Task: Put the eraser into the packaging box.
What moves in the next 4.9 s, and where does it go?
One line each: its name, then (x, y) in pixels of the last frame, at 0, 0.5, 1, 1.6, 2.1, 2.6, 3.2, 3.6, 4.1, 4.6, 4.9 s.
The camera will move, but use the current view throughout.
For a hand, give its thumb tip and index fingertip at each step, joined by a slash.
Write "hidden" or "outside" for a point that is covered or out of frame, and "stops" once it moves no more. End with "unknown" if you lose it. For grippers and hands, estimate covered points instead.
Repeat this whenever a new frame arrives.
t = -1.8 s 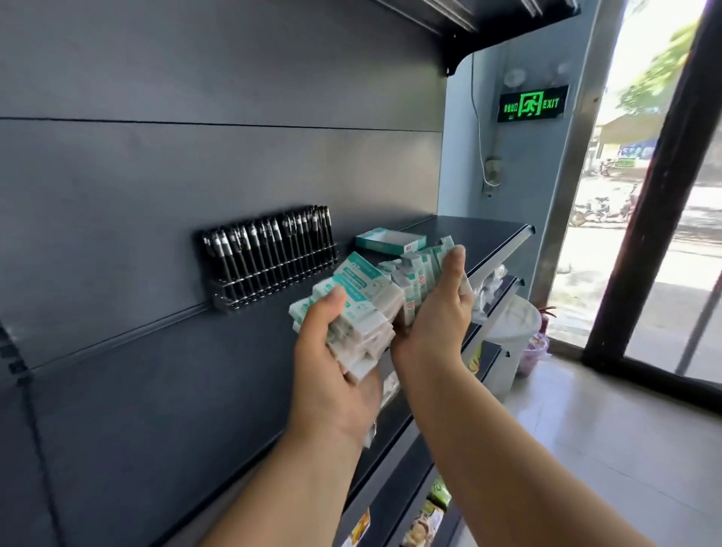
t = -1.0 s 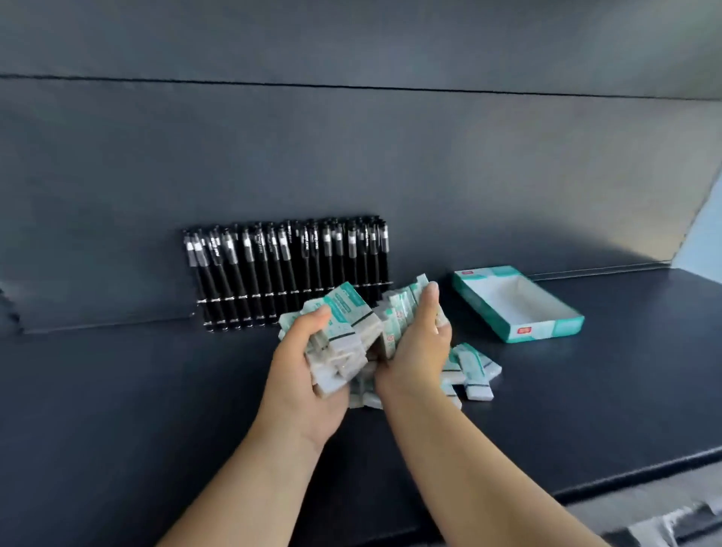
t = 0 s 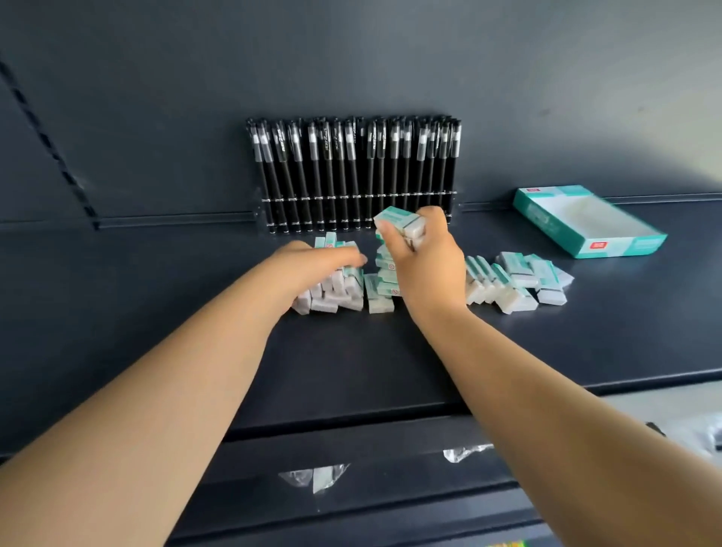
bunch of teal and white erasers: (332, 277) (335, 281) (349, 278) (349, 278) (349, 278) (349, 278) (349, 278) hidden hidden hidden hidden
teal and white packaging box: (588, 222) (588, 222) (588, 222) (588, 222) (588, 222) (588, 222) (588, 222) (586, 223) (597, 221) (663, 244) (675, 254)
white eraser in teal sleeve: (400, 221) (389, 234) (387, 245) (477, 259) (521, 289) (520, 286) (623, 247) (661, 218) (670, 209) (714, 221) (696, 211)
white eraser in teal sleeve: hidden hidden hidden (451, 309) (451, 309) (454, 309) (509, 268) (590, 217) (586, 205) (600, 201) (593, 225)
left hand: (366, 253)/(333, 272) (319, 208)/(301, 210) (342, 209)/(352, 226) (330, 254)/(318, 225) (301, 279)/(269, 265) (460, 297)/(431, 283) (533, 272)/(526, 276) (602, 204)/(614, 201) (612, 211)/(607, 196) (619, 208)/(626, 188) (617, 221)/(605, 198)
right hand: (380, 216)/(404, 215) (376, 216)/(384, 233) (370, 241)/(389, 228) (469, 252)/(472, 236) (508, 275)/(515, 267) (517, 276)/(516, 259) (613, 239)/(626, 227) (658, 210)/(662, 208) (669, 197)/(669, 200) (701, 210)/(709, 217) (681, 205)/(684, 194)

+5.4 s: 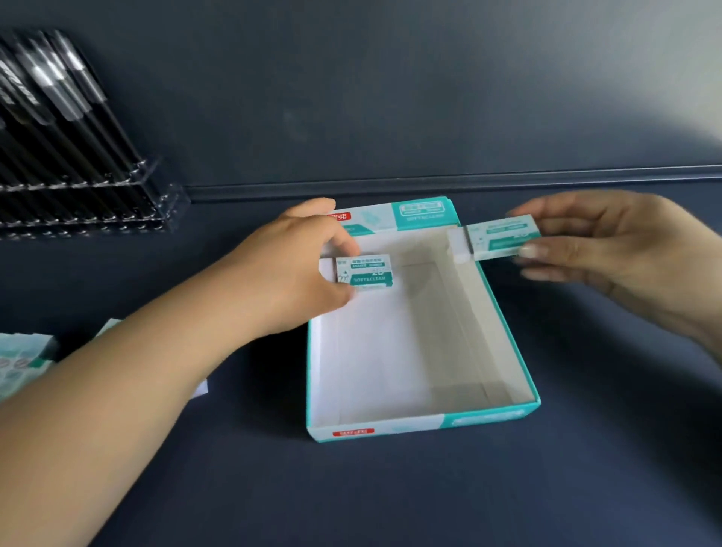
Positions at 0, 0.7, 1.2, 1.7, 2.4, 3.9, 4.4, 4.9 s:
white eraser in teal sleeve: (496, 238) (518, 273) (516, 270) (515, 267) (432, 256) (428, 259) (423, 264) (418, 270)
white eraser in teal sleeve: (359, 271) (372, 281) (368, 281) (363, 280) (368, 281) (363, 262) stops
white eraser in teal sleeve: (128, 406) (128, 406) (128, 406) (128, 406) (128, 406) (128, 406) (128, 406) (129, 379)
left hand: (362, 288)/(366, 261) (377, 292)/(383, 213) (379, 295)/(378, 203) (374, 286)/(376, 194) (377, 285)/(373, 190) (372, 268)/(369, 190) (86, 226)/(103, 233) (26, 410)/(21, 339)
right hand: (566, 276)/(502, 221) (519, 275)/(508, 244) (386, 295)/(378, 281) (513, 282)/(496, 253) (426, 256)/(415, 232) (446, 241)/(451, 244) (171, 340)/(202, 324) (83, 447)/(134, 352)

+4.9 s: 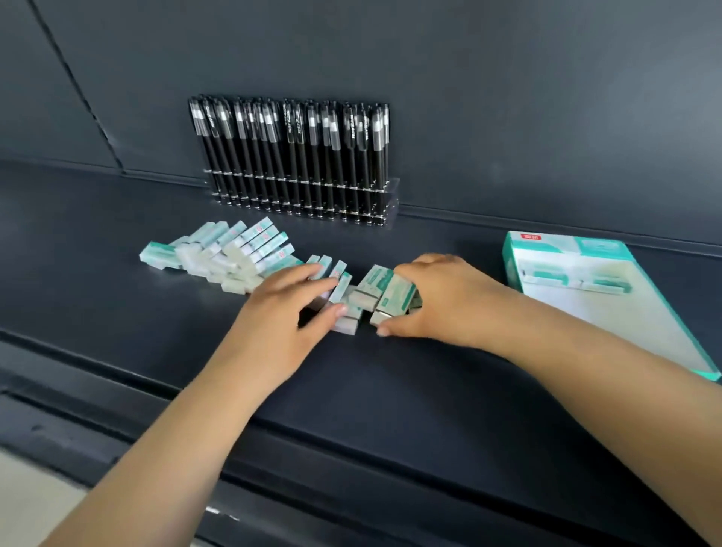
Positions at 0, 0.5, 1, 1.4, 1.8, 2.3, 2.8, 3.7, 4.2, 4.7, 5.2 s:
white eraser in teal sleeve: (394, 300) (442, 281) (555, 248) (573, 290) (546, 291) (540, 291) (543, 284) stops
white eraser in teal sleeve: (371, 286) (374, 286) (465, 202) (524, 205) (518, 232) (515, 232) (548, 243) (602, 298) (590, 302) (602, 296) (599, 291)
left hand: (342, 298)/(341, 261) (394, 301)/(373, 252) (478, 216)/(472, 217) (530, 216)/(514, 209) (522, 251)/(516, 226) (522, 251)/(515, 230) (536, 264)/(539, 217) (513, 267)/(545, 258) (514, 265)/(558, 262) (513, 261)/(548, 265) (479, 201)/(496, 214)
right hand: (368, 328)/(386, 289) (435, 281)/(433, 267) (564, 266)/(556, 224) (571, 283)/(564, 268) (539, 287)/(538, 268) (560, 298)/(554, 295) (581, 258)/(571, 227) (592, 294)/(583, 284) (608, 295)/(593, 290) (604, 294)/(581, 281) (545, 253)/(535, 256)

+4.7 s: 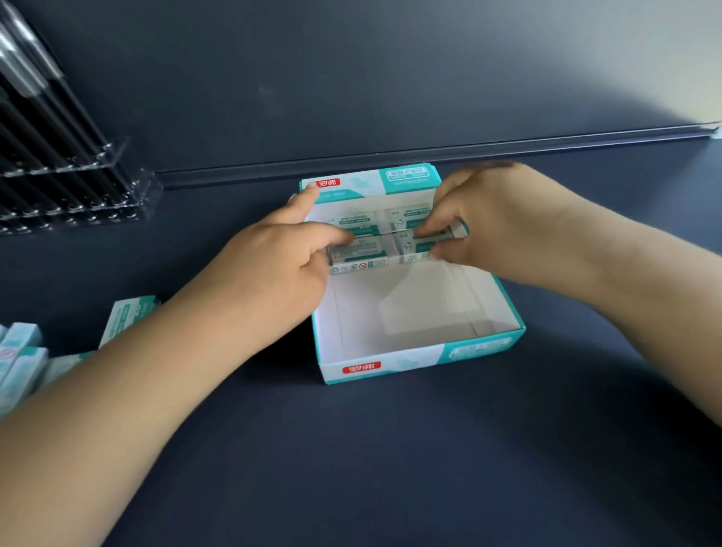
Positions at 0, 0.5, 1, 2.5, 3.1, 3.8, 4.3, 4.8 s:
white eraser in teal sleeve: (127, 321) (127, 321) (191, 325) (401, 226) (366, 275) (364, 279) (375, 283) (364, 278)
white eraser in teal sleeve: hidden (102, 379) (1, 433) (193, 201) (292, 192) (294, 204) (306, 210) (313, 216)
left hand: (311, 230)/(359, 219) (184, 168)/(225, 183) outside/(34, 353) (222, 222)/(211, 209) (292, 223)/(291, 180) (300, 230)/(301, 192) (303, 234)/(314, 189) (308, 239)/(320, 186)
right hand: (427, 238)/(403, 225) (313, 230)/(317, 228) (103, 385)/(146, 287) (390, 252)/(396, 210) (368, 285)/(380, 273) (407, 285)/(388, 283) (393, 294)/(405, 271) (369, 280)/(359, 272)

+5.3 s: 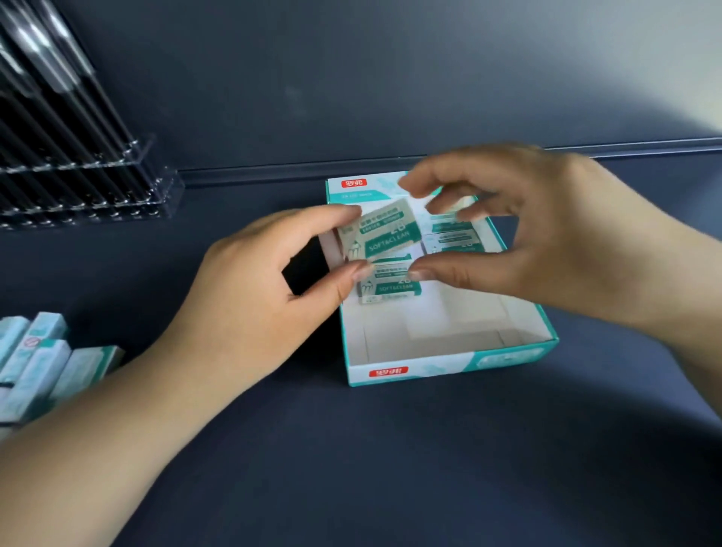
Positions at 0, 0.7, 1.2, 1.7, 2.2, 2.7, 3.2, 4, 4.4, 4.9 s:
white eraser in teal sleeve: (372, 235) (451, 266) (451, 273) (452, 270) (451, 279) stops
white eraser in teal sleeve: hidden hidden hidden hidden hidden hidden (78, 387) (211, 463) (352, 315) (412, 260)
white eraser in teal sleeve: hidden hidden hidden hidden hidden hidden hidden (113, 337) (219, 349) (222, 371)
left hand: (370, 262)/(370, 210) (389, 313)/(365, 187) (383, 334)/(374, 201) (417, 304)/(361, 196) (283, 306)/(308, 215) (304, 307)/(339, 252) outside/(19, 331) (138, 372)/(115, 300) (199, 387)/(210, 338) (195, 400)/(208, 357)
right hand: (392, 282)/(386, 220) (456, 264)/(440, 242) (462, 250)/(456, 260) (455, 271)/(445, 259) (383, 283)/(376, 234) (370, 259)/(371, 224) (9, 461)/(18, 357) (175, 525)/(230, 449) (318, 372)/(348, 307) (407, 288)/(397, 245)

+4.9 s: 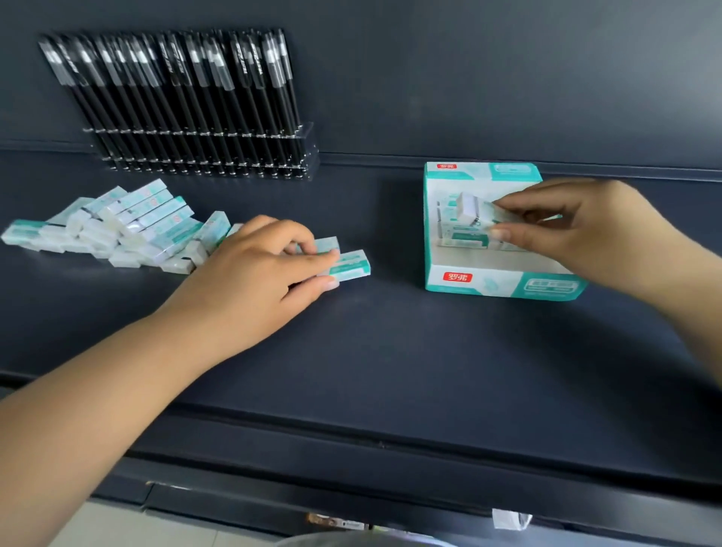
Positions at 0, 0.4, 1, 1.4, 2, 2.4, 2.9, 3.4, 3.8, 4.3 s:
white eraser in teal sleeve: (490, 214) (494, 242) (458, 259) (461, 256) (461, 251) (460, 254) (457, 245) stops
white eraser in teal sleeve: (344, 267) (410, 168) (436, 197) (435, 197) (438, 196) (439, 195) (451, 192) (452, 192) (452, 187) (465, 165)
left hand: (331, 273)/(333, 262) (406, 171)/(415, 170) (438, 206)/(438, 179) (436, 208)/(436, 183) (458, 203)/(441, 185) (445, 204)/(438, 193) (452, 202)/(449, 180) (453, 199)/(451, 180) (454, 194)/(457, 183) (472, 184)/(460, 157)
right hand: (483, 231)/(480, 206) (486, 250)/(482, 215) (474, 244)/(469, 238) (476, 264)/(458, 248) (485, 265)/(465, 248) (476, 275)/(468, 236) (475, 259)/(475, 243) (482, 250)/(482, 236) (479, 250)/(464, 224) (488, 186)/(483, 141)

